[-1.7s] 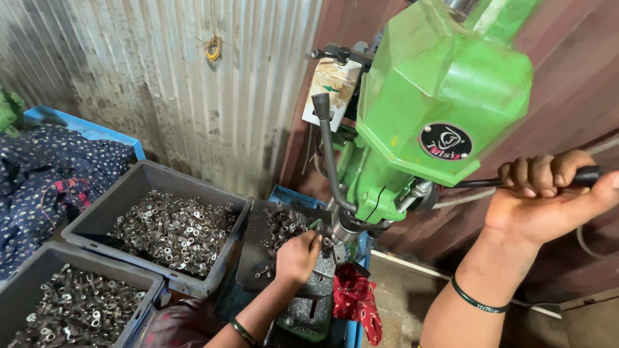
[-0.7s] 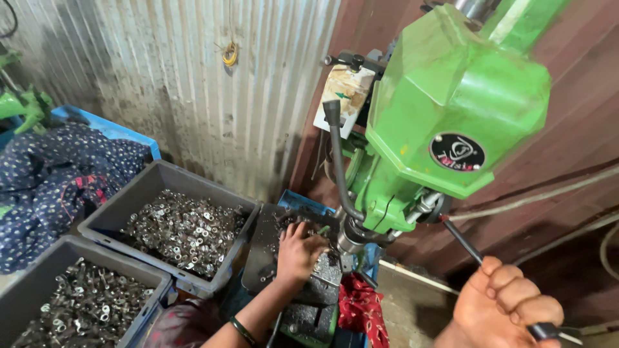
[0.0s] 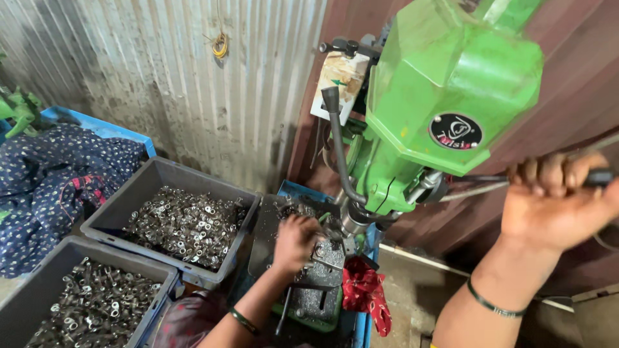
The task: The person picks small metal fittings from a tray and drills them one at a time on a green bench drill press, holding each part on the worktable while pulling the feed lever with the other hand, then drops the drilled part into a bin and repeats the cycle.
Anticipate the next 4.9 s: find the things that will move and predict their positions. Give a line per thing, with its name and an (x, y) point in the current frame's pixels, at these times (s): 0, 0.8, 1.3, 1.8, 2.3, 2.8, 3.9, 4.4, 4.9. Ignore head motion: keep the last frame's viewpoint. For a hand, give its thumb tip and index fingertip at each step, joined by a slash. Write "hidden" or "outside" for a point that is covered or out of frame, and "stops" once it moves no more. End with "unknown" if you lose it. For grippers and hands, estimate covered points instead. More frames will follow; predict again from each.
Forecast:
black drill press feed lever: (524, 178) (521, 182) (522, 183) (520, 184) (520, 191) (483, 246) (522, 192) (484, 246) (517, 202)
small metal fitting: hidden hidden (297, 230) (309, 231) (330, 238) stops
left hand: (316, 239)/(316, 229) (287, 226)/(287, 217) (304, 232)/(292, 221) (309, 230)/(308, 218) (333, 245)/(330, 231) (334, 244)/(329, 231) (330, 244)/(328, 235) (330, 236)/(329, 229) (326, 241)/(323, 237)
right hand: outside/(563, 204) outside/(563, 199) outside/(555, 205) outside/(565, 199) (618, 217)/(550, 219) (535, 306)/(501, 292) outside/(562, 213) (540, 301)/(508, 292) outside/(560, 225)

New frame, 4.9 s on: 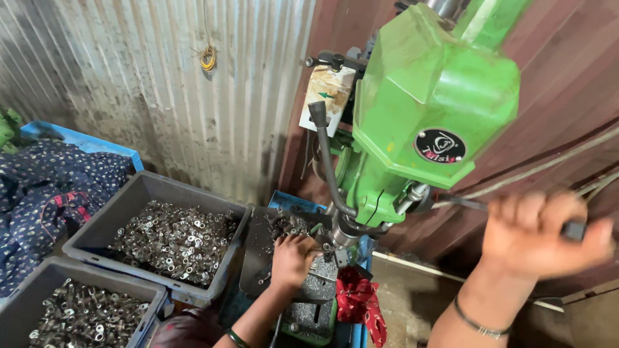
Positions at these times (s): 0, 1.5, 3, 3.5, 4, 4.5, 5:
black drill press feed lever: (505, 212) (509, 189) (483, 251) (514, 175) (510, 188) (487, 243) (474, 255)
right hand: outside/(547, 234) (618, 182)/(551, 201) (569, 305)/(518, 283) (608, 160)/(550, 182) outside/(557, 202) (574, 294)/(519, 280) (539, 314)/(504, 300)

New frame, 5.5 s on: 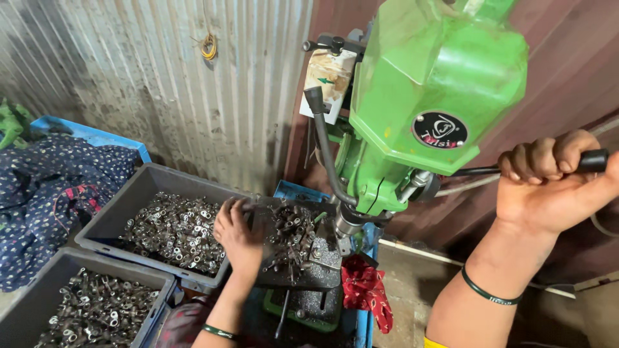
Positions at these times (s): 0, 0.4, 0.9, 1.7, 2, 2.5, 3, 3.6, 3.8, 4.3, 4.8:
black drill press feed lever: (520, 167) (520, 169) (519, 169) (481, 248) (481, 247) (517, 180) (518, 188) (481, 244) (484, 243) (522, 166) (511, 174)
small metal fitting: hidden (306, 224) (327, 240) (329, 236) (328, 237) (322, 232) (328, 240) (330, 234) (329, 234) hidden hidden
left hand: (264, 221)/(250, 204) (310, 230)/(315, 220) (323, 248)/(316, 237) (327, 245)/(322, 231) (325, 240)/(315, 237) (318, 235)/(313, 237) (321, 246)/(321, 238) (328, 236)/(324, 228) (327, 238)/(324, 228) (209, 240)/(199, 217) (165, 339)/(162, 315)
right hand: outside/(568, 169) outside/(566, 172) outside/(571, 177) (542, 311)/(500, 293) (546, 310)/(506, 287) outside/(562, 194) outside/(558, 208) (548, 306)/(508, 287) (558, 306)/(512, 281) (606, 165)/(566, 174) (560, 171)/(549, 194)

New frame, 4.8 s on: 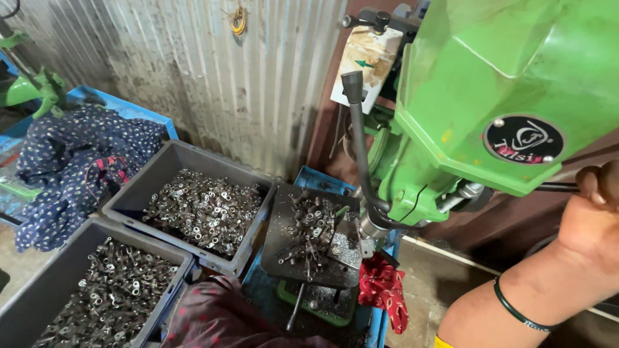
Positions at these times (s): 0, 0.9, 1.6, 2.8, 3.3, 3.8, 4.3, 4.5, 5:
black drill press feed lever: (578, 188) (582, 191) (611, 192) (613, 191) (562, 260) (536, 272) (614, 174) stops
small metal fitting: hidden hidden (294, 256) (343, 238) (351, 232) (351, 231) (346, 228) (346, 236) (353, 238)
left hand: (179, 318)/(178, 294) (189, 305)/(192, 278) (300, 262)/(300, 247) (337, 244)/(338, 236) (340, 244)/(345, 227) (335, 245)/(345, 227) (342, 232)/(336, 242) (337, 240)/(337, 232) (347, 246)/(347, 238)
right hand: outside outside outside outside outside/(605, 305) outside/(562, 325) outside outside outside

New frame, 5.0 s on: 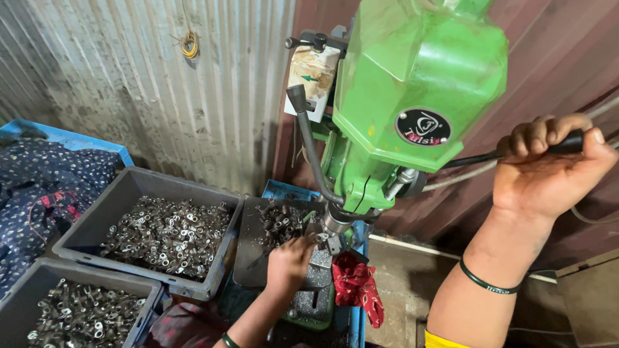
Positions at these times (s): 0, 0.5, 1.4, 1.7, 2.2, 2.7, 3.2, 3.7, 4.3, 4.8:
black drill press feed lever: (511, 154) (474, 244) (514, 167) (511, 167) (505, 166) (508, 167) (475, 240) (472, 241) (503, 173) (499, 190)
small metal fitting: hidden hidden hidden hidden (274, 222) (315, 239) (319, 236) (319, 236) (312, 234) (319, 235)
left hand: (315, 246)/(314, 239) (312, 238)/(315, 231) (255, 228)/(251, 212) (268, 230)/(266, 216) (283, 226)/(273, 215) (315, 245)/(308, 234) (320, 239)/(311, 229) (318, 242)/(310, 231) (305, 238)/(303, 232) (313, 240)/(315, 233)
right hand: (595, 138)/(550, 157) (536, 296)/(506, 292) (596, 160)/(562, 177) (591, 165)/(553, 180) (601, 165)/(550, 179) (603, 168)/(553, 180) (547, 290)/(514, 281) (535, 298)/(509, 283) (602, 180)/(544, 186) (588, 209)/(540, 221)

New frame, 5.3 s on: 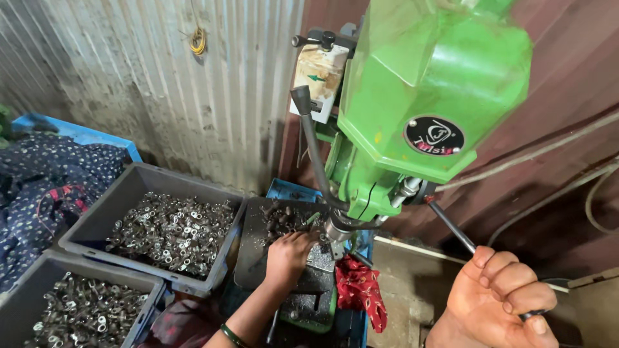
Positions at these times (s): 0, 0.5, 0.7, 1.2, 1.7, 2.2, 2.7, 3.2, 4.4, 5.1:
black drill press feed lever: (478, 255) (524, 199) (523, 178) (524, 178) (519, 178) (518, 178) (479, 253) (480, 251) (504, 220) (479, 253)
small metal fitting: hidden hidden hidden (272, 240) (300, 243) (318, 241) (321, 238) stops
left hand: (314, 244)/(316, 236) (305, 242)/(307, 235) (254, 229)/(245, 209) (272, 244)/(274, 229) (310, 253)/(306, 228) (322, 250)/(312, 229) (322, 246)/(313, 232) (316, 239)/(314, 233) (314, 247)/(316, 227) (310, 253)/(315, 227)
right hand: (537, 319)/(507, 305) outside/(575, 219) outside/(569, 195) outside/(564, 200) outside/(560, 196) outside/(561, 199) (543, 317)/(506, 302) (547, 315)/(510, 294) (600, 264)/(537, 256) (540, 314)/(509, 295)

